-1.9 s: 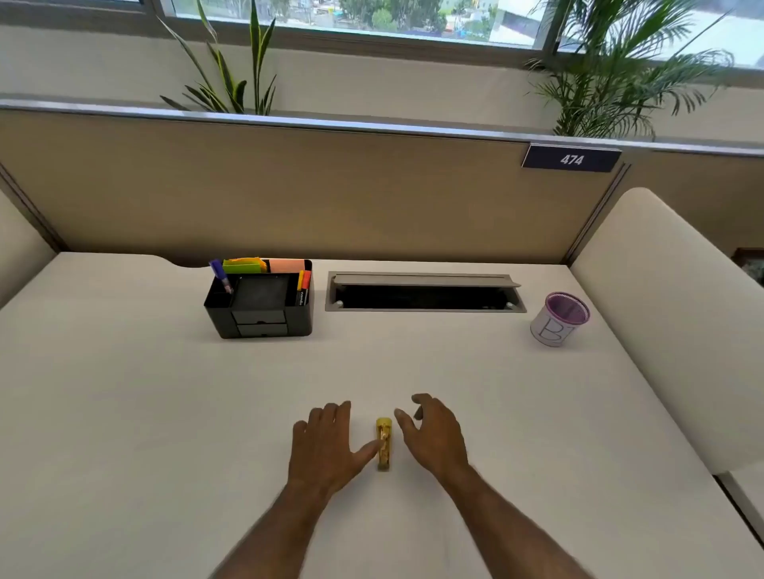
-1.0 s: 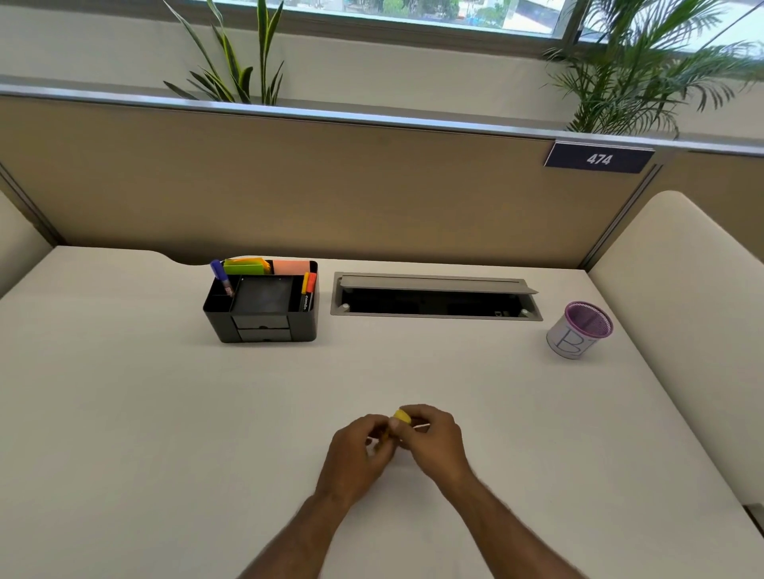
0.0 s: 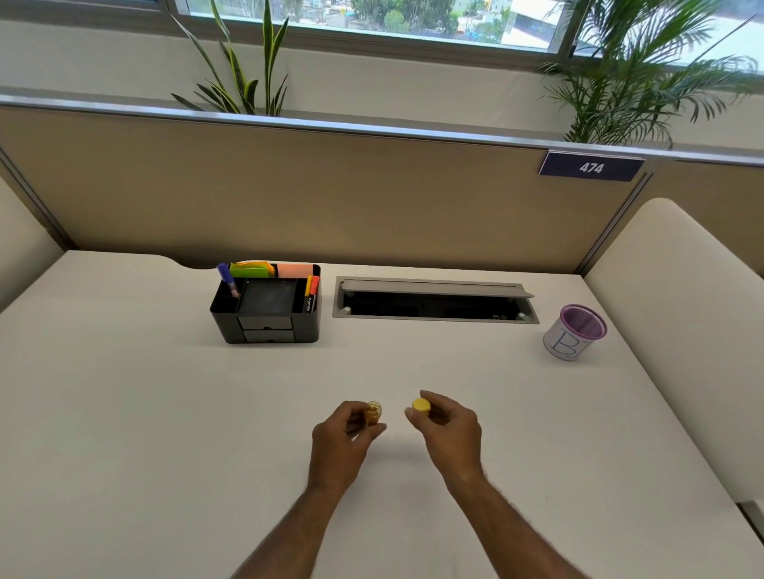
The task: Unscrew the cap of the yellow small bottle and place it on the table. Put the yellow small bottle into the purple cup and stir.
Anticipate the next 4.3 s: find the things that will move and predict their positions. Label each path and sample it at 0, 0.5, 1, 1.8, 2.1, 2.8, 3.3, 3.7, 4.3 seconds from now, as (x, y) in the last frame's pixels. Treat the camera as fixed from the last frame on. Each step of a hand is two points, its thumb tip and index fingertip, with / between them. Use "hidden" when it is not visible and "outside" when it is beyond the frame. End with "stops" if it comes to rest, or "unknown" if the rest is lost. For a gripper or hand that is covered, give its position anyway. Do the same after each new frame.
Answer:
small translucent yellow bottle: (372, 414) (368, 421) (401, 405) (569, 334) (607, 315) (591, 312) (595, 303) (592, 312) (602, 303)
yellow bottle cap: (421, 406) (395, 456) (396, 456) hidden hidden hidden hidden hidden hidden
left hand: (383, 431)/(374, 413) (378, 438)/(371, 420) (414, 424)/(402, 405) (503, 387)/(473, 365) (505, 401)/(483, 366) stops
right hand: (406, 416)/(418, 397) (378, 464)/(393, 451) (400, 432)/(411, 402) (562, 345)/(573, 333) (605, 324)/(610, 316) (593, 306)/(616, 290) (597, 300)/(634, 278) (592, 309)/(605, 295) (601, 304)/(622, 286)

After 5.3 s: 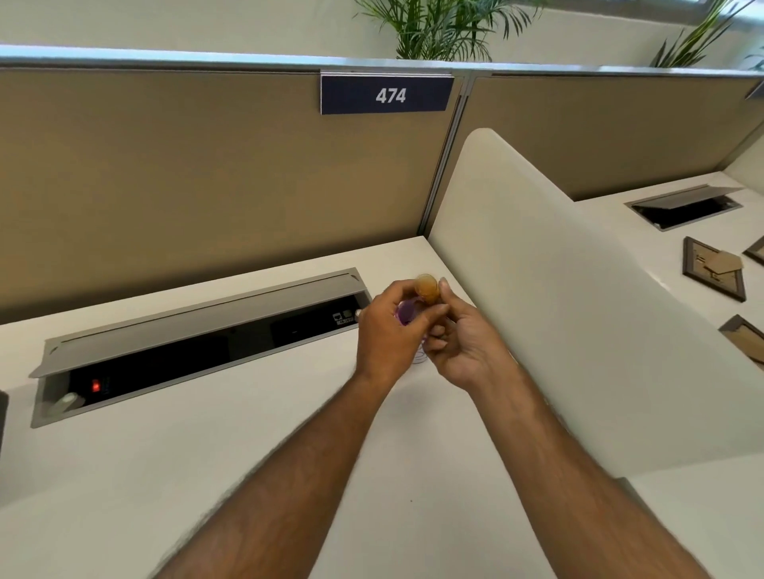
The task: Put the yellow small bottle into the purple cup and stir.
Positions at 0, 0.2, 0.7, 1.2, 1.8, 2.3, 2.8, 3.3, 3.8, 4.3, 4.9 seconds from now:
left hand: (442, 306)/(429, 288) (425, 302)/(417, 288) (417, 305)/(409, 294) (417, 307)/(409, 299) (405, 302)/(402, 297) (412, 306)/(420, 274) (429, 308)/(422, 249) (426, 315)/(411, 251) (431, 319)/(416, 254) (428, 313)/(414, 260) (401, 293)/(395, 290)
right hand: (436, 283)/(421, 300) (453, 283)/(449, 286) (419, 302)/(424, 290) (420, 306)/(420, 299) (424, 310)/(433, 303) (432, 315)/(438, 306) (436, 329)/(444, 289) (457, 331)/(460, 274) (453, 325)/(445, 285) (455, 329)/(461, 272) (421, 323)/(436, 287)

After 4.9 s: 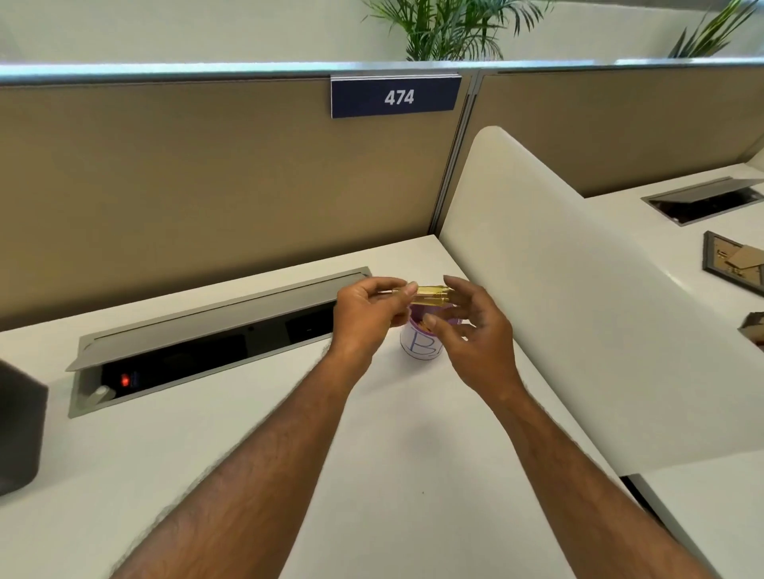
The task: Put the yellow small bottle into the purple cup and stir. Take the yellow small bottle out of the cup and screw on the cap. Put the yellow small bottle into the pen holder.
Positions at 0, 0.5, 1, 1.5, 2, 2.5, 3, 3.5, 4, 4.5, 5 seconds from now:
small translucent yellow bottle: (427, 295) (349, 378) (117, 578) outside outside outside outside outside outside outside outside
left hand: (410, 289)/(404, 287) (359, 399)/(358, 357) outside/(138, 576) outside outside outside outside outside outside outside outside
right hand: (430, 318)/(445, 283) (343, 384)/(370, 360) outside outside outside outside outside outside outside outside outside

